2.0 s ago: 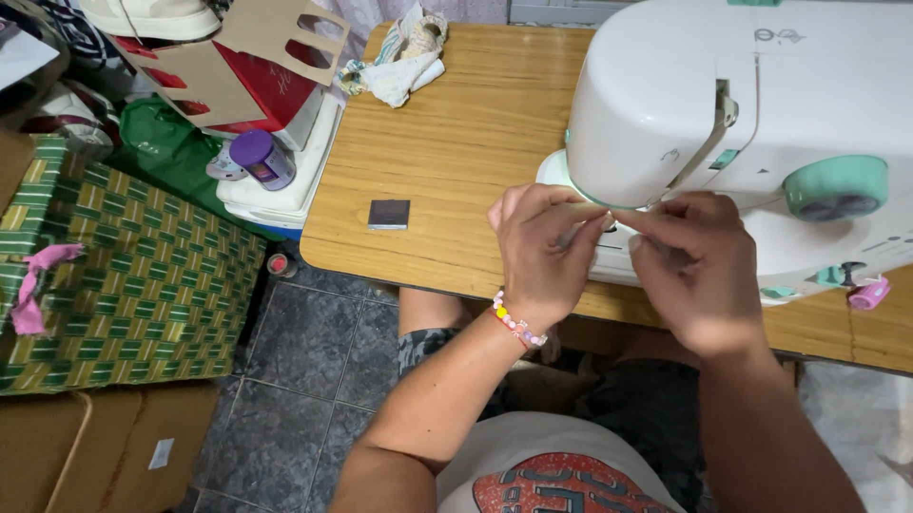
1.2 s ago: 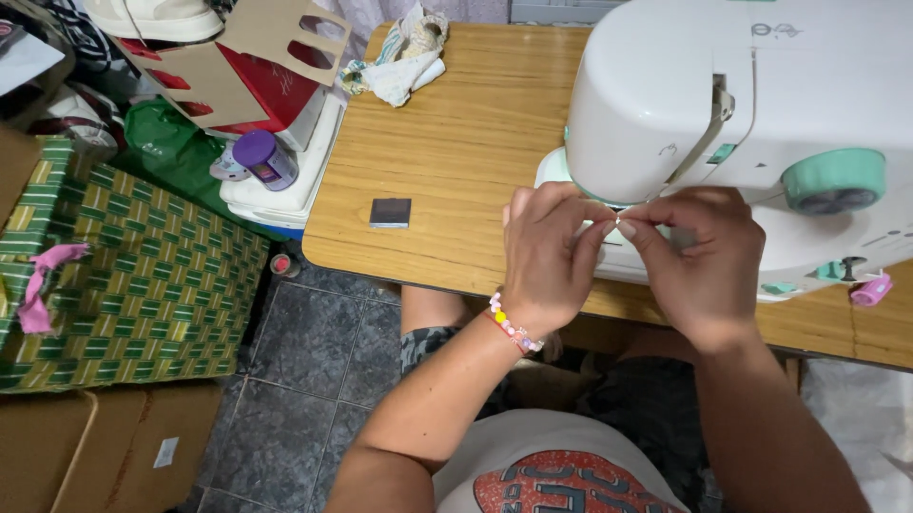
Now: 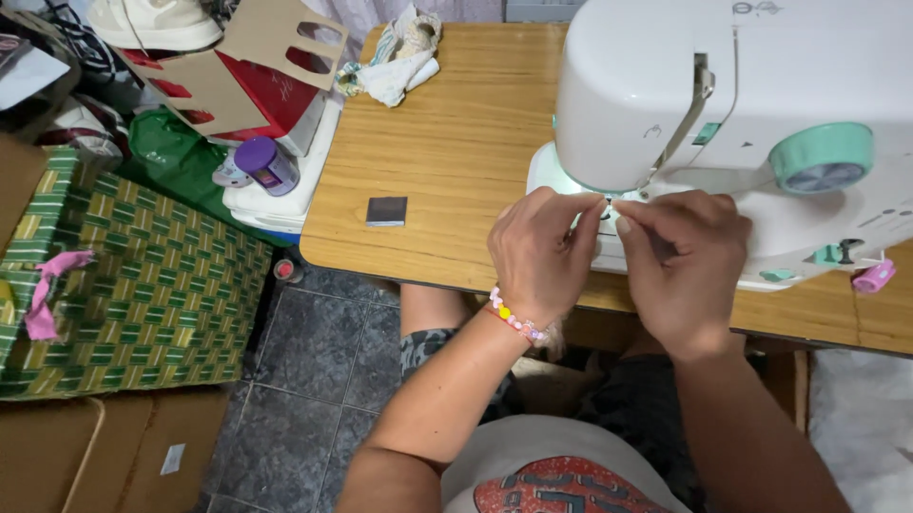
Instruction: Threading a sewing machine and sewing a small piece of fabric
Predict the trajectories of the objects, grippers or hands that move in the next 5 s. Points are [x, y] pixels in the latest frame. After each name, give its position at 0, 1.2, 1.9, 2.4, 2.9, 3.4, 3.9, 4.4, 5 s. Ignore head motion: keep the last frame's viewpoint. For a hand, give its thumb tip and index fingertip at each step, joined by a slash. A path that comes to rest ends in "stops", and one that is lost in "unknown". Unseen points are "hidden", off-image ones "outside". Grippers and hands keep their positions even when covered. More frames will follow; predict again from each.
left hand: [596, 203]/[596, 206] [599, 205]/[603, 208] [604, 202]/[584, 225] [607, 196]/[597, 220] [601, 195]/[596, 211] [599, 194]/[596, 210] [602, 197]/[590, 211] [602, 198]/[590, 205] [601, 199]/[595, 197]
right hand: [626, 216]/[618, 203] [619, 221]/[612, 201] [628, 216]/[608, 196] [626, 218]/[615, 204] [626, 217]/[617, 200] [629, 213]/[621, 203] [637, 209]/[614, 214] [635, 205]/[648, 235] [640, 205]/[649, 233]

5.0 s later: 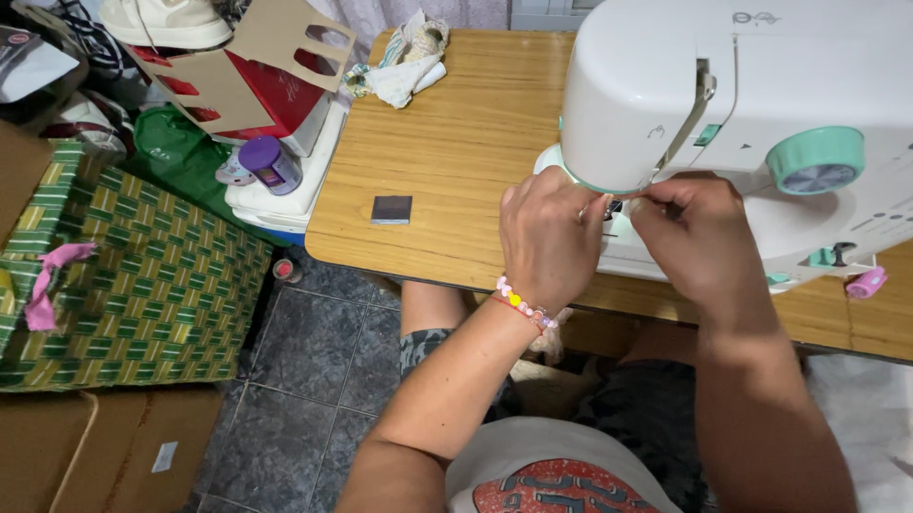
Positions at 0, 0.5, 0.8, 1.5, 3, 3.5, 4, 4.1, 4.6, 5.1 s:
white sewing thread: [622, 197] [625, 197] [623, 198] [623, 198] [604, 203] [602, 200] [610, 215] [611, 218] [615, 223] [604, 223]
left hand: [604, 200]/[598, 199] [605, 202]/[594, 208] [605, 198]/[594, 203] [605, 197]/[590, 206] [596, 200]/[589, 208] [593, 200]/[590, 204] [595, 218]/[603, 223] [598, 221]/[605, 225] [609, 220]/[605, 225] [596, 220]/[597, 226]

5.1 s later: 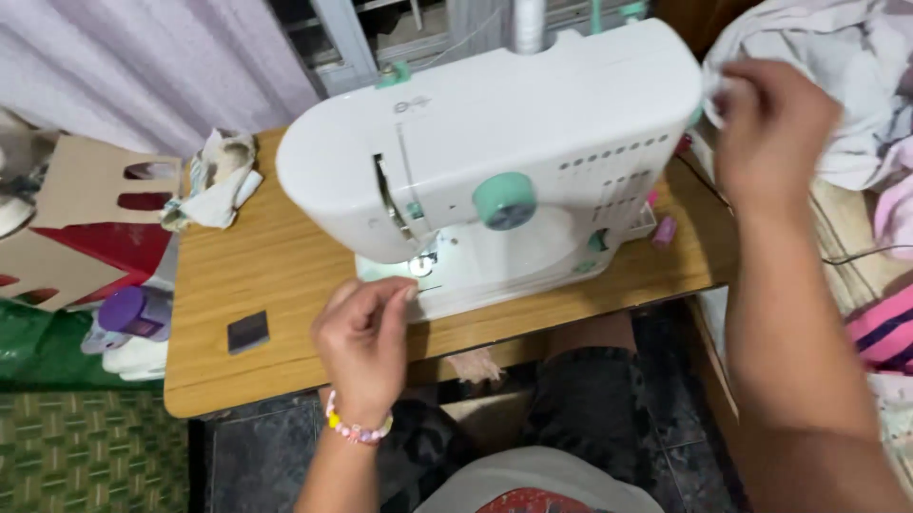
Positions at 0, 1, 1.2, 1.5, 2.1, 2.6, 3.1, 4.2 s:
red and black scissors: hidden hidden hidden [577, 369] [513, 344] [512, 342] [481, 350] [308, 249]
white sewing thread: [417, 284] [408, 278] [406, 282] [406, 286] [408, 290] [406, 289] [387, 285] hidden
left hand: [408, 285]/[412, 289] [404, 282]/[401, 281] [402, 290]/[401, 288] [401, 292]/[402, 296] [405, 294]/[405, 299] [403, 294]/[403, 299] [386, 291]/[389, 293] [408, 321]/[400, 350]

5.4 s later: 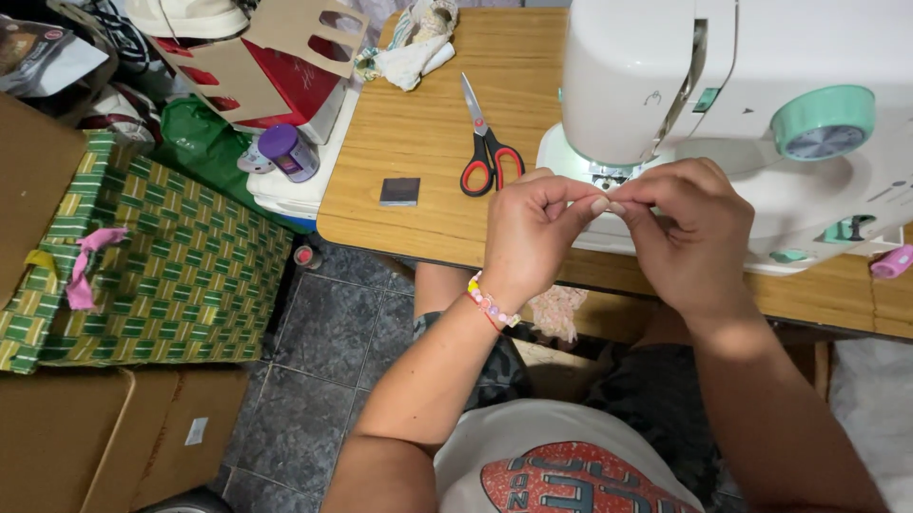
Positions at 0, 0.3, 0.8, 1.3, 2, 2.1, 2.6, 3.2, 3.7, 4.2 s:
white sewing thread: [609, 200] [613, 192] [612, 183] [612, 183] [611, 175] stops
left hand: [603, 201]/[602, 197] [606, 195]/[604, 190] [600, 185]/[601, 182] [604, 186]/[607, 187] [608, 191]/[613, 178] stops
right hand: [617, 193]/[617, 193] [623, 186]/[622, 191] [632, 203]/[624, 185] [627, 201]/[618, 183] [634, 213]/[614, 176] [637, 211]/[615, 174] [634, 209]/[612, 173] stops

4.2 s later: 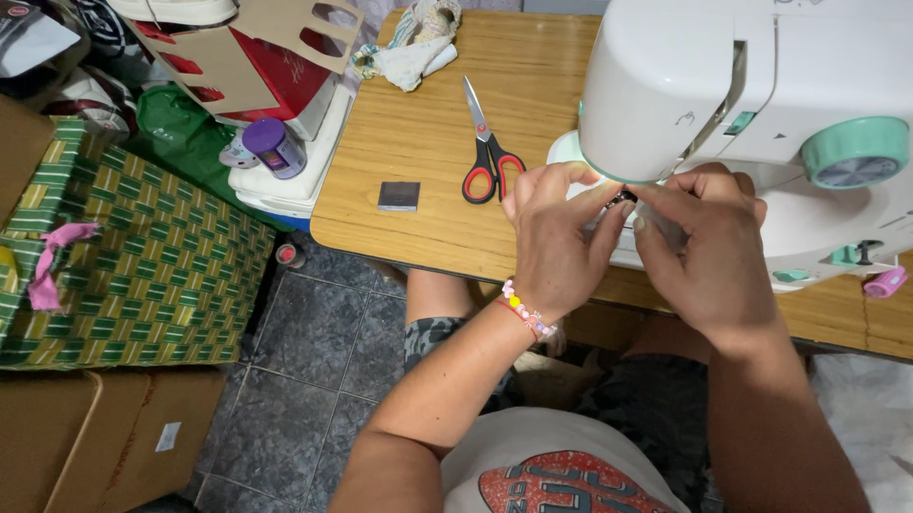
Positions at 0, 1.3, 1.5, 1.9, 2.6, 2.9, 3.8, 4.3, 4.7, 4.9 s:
right hand: [642, 222]/[627, 185] [640, 217]/[630, 197] [639, 215]/[629, 192] [639, 215]/[629, 194] [641, 223]/[628, 189] [642, 224]/[628, 190] [647, 226]/[631, 191] [645, 220]/[624, 196] [640, 219]/[623, 198] [639, 218]/[623, 204]

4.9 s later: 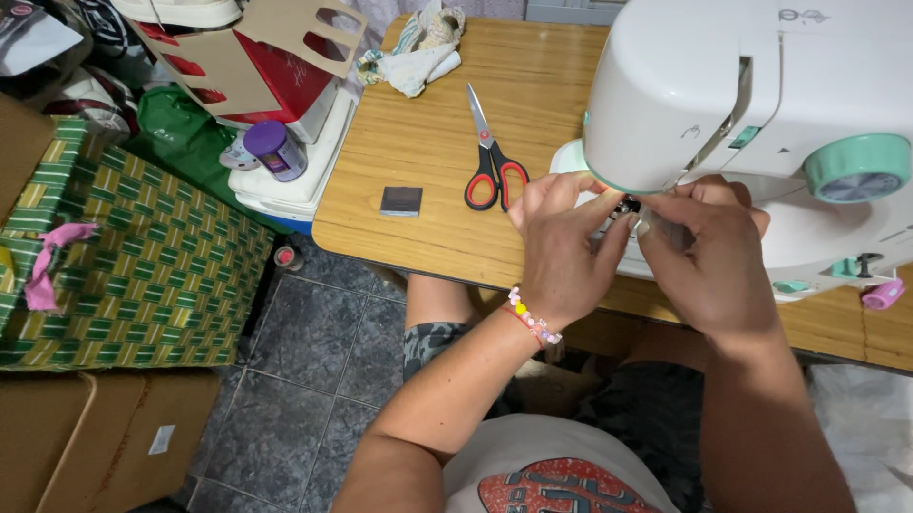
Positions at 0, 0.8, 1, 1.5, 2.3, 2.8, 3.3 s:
white sewing thread: [633, 197] [635, 197] [634, 197] [643, 198] [651, 201] stops
left hand: [629, 216]/[629, 198] [630, 216]/[627, 197] [632, 216]/[629, 197] [630, 217]/[626, 198] [564, 164]/[563, 160] [618, 179]/[596, 180] [612, 175]/[603, 181]
right hand: [641, 226]/[626, 212] [649, 228]/[631, 201] [647, 226]/[630, 208] [651, 226]/[642, 217] [661, 216]/[653, 224] [656, 213]/[645, 216] [657, 207]/[655, 221]

